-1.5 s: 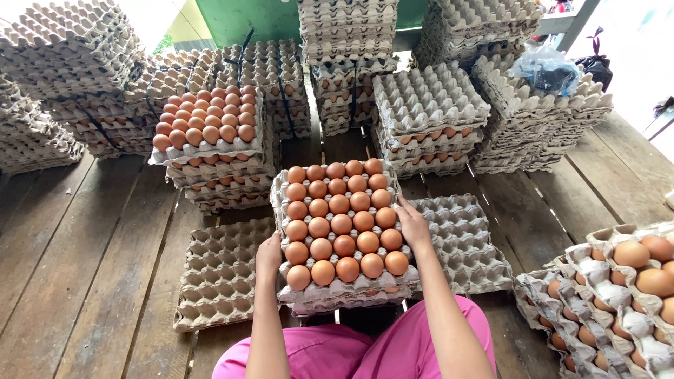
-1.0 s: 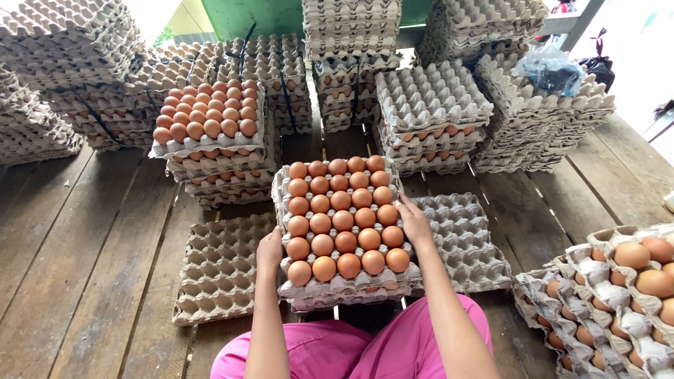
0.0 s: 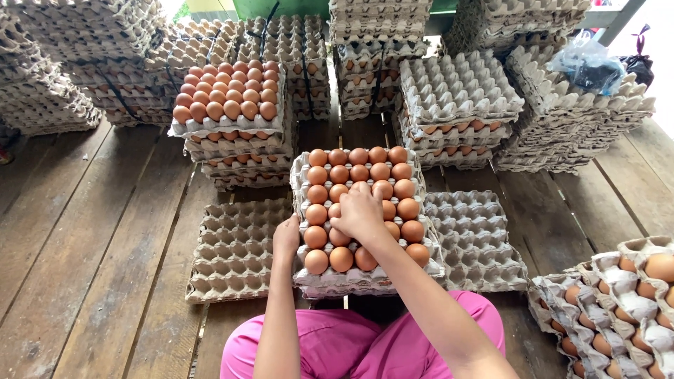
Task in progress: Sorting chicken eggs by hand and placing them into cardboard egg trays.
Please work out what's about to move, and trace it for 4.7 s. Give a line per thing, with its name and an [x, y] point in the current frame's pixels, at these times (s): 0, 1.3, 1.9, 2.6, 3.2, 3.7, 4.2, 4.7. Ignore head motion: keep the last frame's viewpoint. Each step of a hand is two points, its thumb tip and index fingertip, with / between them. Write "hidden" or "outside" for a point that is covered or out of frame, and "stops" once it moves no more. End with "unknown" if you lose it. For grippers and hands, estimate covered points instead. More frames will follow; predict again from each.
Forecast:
brown egg: [336, 212] [426, 214] [475, 251] [471, 258] [474, 254] [479, 247] stops
brown egg: [383, 189] [383, 189] [383, 189] [383, 189] [383, 189] [380, 189] [395, 191] [406, 200]
right hand: [334, 222]/[346, 209] [445, 195]/[426, 194] [467, 260]/[476, 247] [469, 266]/[475, 255] [425, 185]/[429, 175] [373, 198]/[387, 186] [398, 201]/[398, 176] [423, 177]/[402, 181]

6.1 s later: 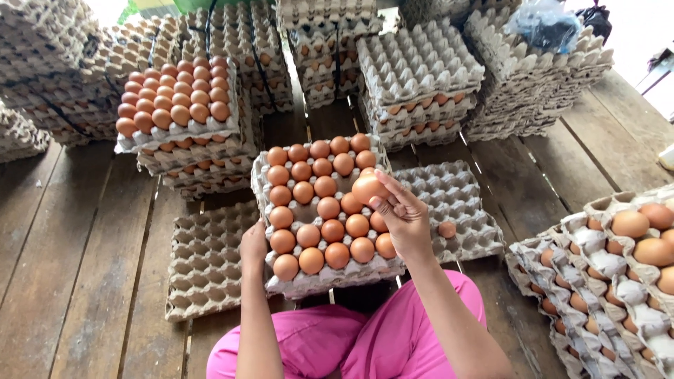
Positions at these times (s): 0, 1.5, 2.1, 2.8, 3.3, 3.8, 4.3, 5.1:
brown egg: [369, 189] [432, 229] [428, 235] stops
brown egg: [325, 186] [325, 186] [325, 186] [325, 186] [326, 186] [340, 211] [337, 228] [348, 220]
brown egg: [281, 217] [281, 217] [281, 217] [281, 217] [280, 213] [275, 224] [280, 238] [285, 240]
left hand: [265, 220]/[271, 227] [258, 223]/[263, 231] [260, 224]/[265, 232] [270, 208]/[263, 210] [295, 217]/[273, 212] [262, 217]/[279, 208] [265, 214]/[279, 201] [270, 223]/[276, 224]
right hand: [371, 201]/[380, 171] [429, 240]/[429, 224] [432, 243]/[427, 228] [331, 204]/[332, 189] [321, 195]/[329, 178] [346, 199]/[337, 192] [350, 191]/[330, 205] [369, 193]/[350, 200]

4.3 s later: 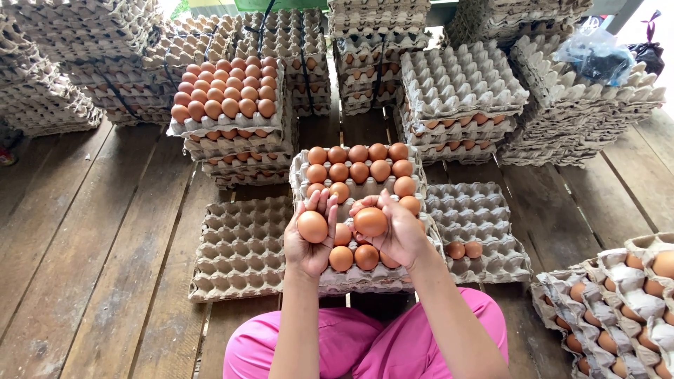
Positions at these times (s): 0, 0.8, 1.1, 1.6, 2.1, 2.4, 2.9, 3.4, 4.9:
brown egg: [370, 221] [382, 214] [393, 202] [409, 200] [467, 216] [452, 229] stops
brown egg: [312, 226] [315, 228] [316, 216] [296, 221] [275, 227] [285, 222] [305, 210] [338, 211] [386, 203]
brown egg: [341, 234] [341, 234] [341, 234] [341, 234] [341, 234] [341, 234] [341, 234] hidden [347, 211]
left hand: [300, 201]/[315, 191] [303, 211]/[309, 212] [310, 219]/[316, 202] [278, 208]/[303, 210] [259, 222]/[273, 204] [269, 219]/[290, 210] [288, 210]/[315, 199] [340, 223]/[318, 201] [343, 212]/[340, 193]
right hand: [385, 189]/[364, 200] [402, 193]/[383, 197] [403, 197]/[386, 200] [416, 199]/[408, 180] [459, 226]/[466, 217] [451, 232]/[457, 233] [449, 209]/[458, 201] [351, 212]/[348, 198] [393, 198]/[389, 189]

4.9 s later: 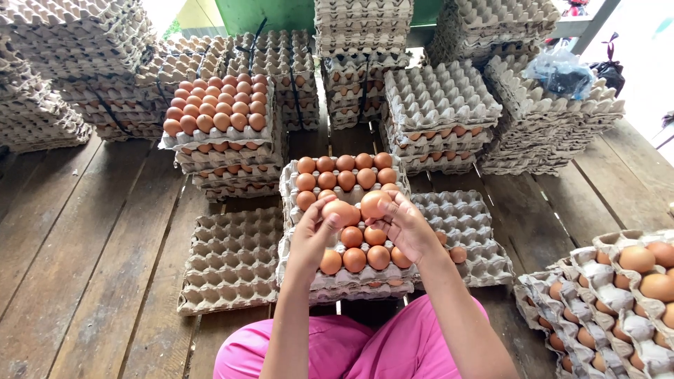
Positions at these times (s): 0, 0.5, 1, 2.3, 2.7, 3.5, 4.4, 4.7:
brown egg: [375, 204] [379, 220] [383, 220] [375, 208] [379, 205] [453, 200] [421, 241] [427, 230]
brown egg: [338, 213] [333, 225] [339, 231] [334, 216] [336, 211] [335, 213] [352, 199] [343, 199]
left hand: [334, 213]/[331, 196] [334, 215]/[333, 207] [328, 219]/[332, 203] [319, 205]/[335, 186] [321, 200]/[338, 183] [311, 207]/[326, 195] [328, 196]/[341, 187] [324, 195]/[344, 192]
right hand: [381, 200]/[377, 192] [378, 204]/[373, 206] [404, 189]/[373, 196] [386, 212]/[367, 188] [389, 210]/[375, 187] [451, 202]/[454, 193] [419, 250]/[418, 233] [431, 205]/[430, 198]

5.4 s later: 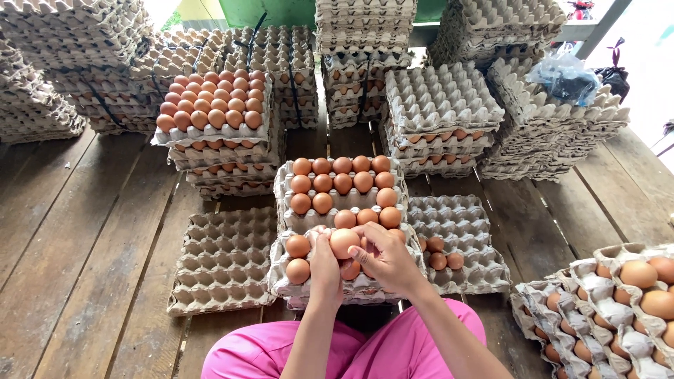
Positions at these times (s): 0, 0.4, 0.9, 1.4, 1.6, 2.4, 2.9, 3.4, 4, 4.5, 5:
brown egg: [344, 243] [367, 235] [464, 221] [449, 255] [448, 267] [445, 272] stops
brown egg: [375, 264] [375, 264] [375, 264] [375, 264] [375, 264] [375, 264] [376, 259] [385, 250] [382, 249] [389, 240] [393, 247]
brown egg: [328, 265] [328, 265] [328, 265] [328, 265] [328, 265] [328, 265] hidden hidden [325, 263] [318, 250] [311, 260]
left hand: [325, 224]/[329, 235] [345, 234]/[333, 226] [291, 244]/[285, 237] [320, 251]/[296, 231] [316, 250]/[293, 228] [294, 246]/[287, 232] [363, 274]/[337, 250] [356, 283]/[334, 249] [339, 276]/[324, 250] [332, 261]/[316, 233] [293, 250]/[304, 248]
right hand: [349, 248]/[345, 237] [359, 258]/[361, 219] [462, 228]/[473, 213] [446, 263]/[452, 255] [443, 275]/[450, 269] [439, 253]/[452, 252] [380, 275]/[376, 247] [386, 270]/[393, 227] [383, 235]/[380, 232] [397, 243]/[389, 223] [404, 228]/[386, 236]

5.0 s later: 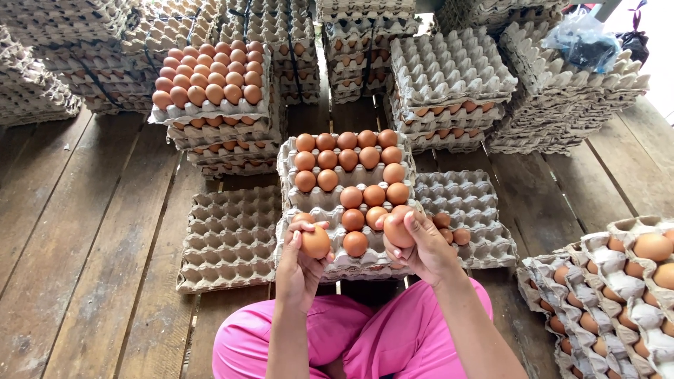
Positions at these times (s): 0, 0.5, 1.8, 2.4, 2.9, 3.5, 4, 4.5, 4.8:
brown egg: [399, 228] [400, 222] [467, 247] stops
brown egg: [314, 242] [310, 238] [326, 235] [332, 237] [325, 235] [321, 242] [352, 225] [394, 210] [458, 187]
left hand: [295, 232]/[306, 230] [312, 242]/[299, 226] [317, 238]/[328, 215] [323, 240]/[334, 220] [305, 236]/[328, 226] [300, 240]/[317, 233] [317, 227]/[321, 223] [319, 230]/[289, 223] [319, 225]/[290, 219]
right hand: [411, 208]/[392, 216] [409, 236]/[403, 201] [466, 256]/[470, 246] [465, 259]/[470, 251] [437, 219]/[435, 207] [329, 253]/[321, 224] [353, 247]/[354, 207] [392, 229]/[406, 195] [463, 199]/[469, 177]

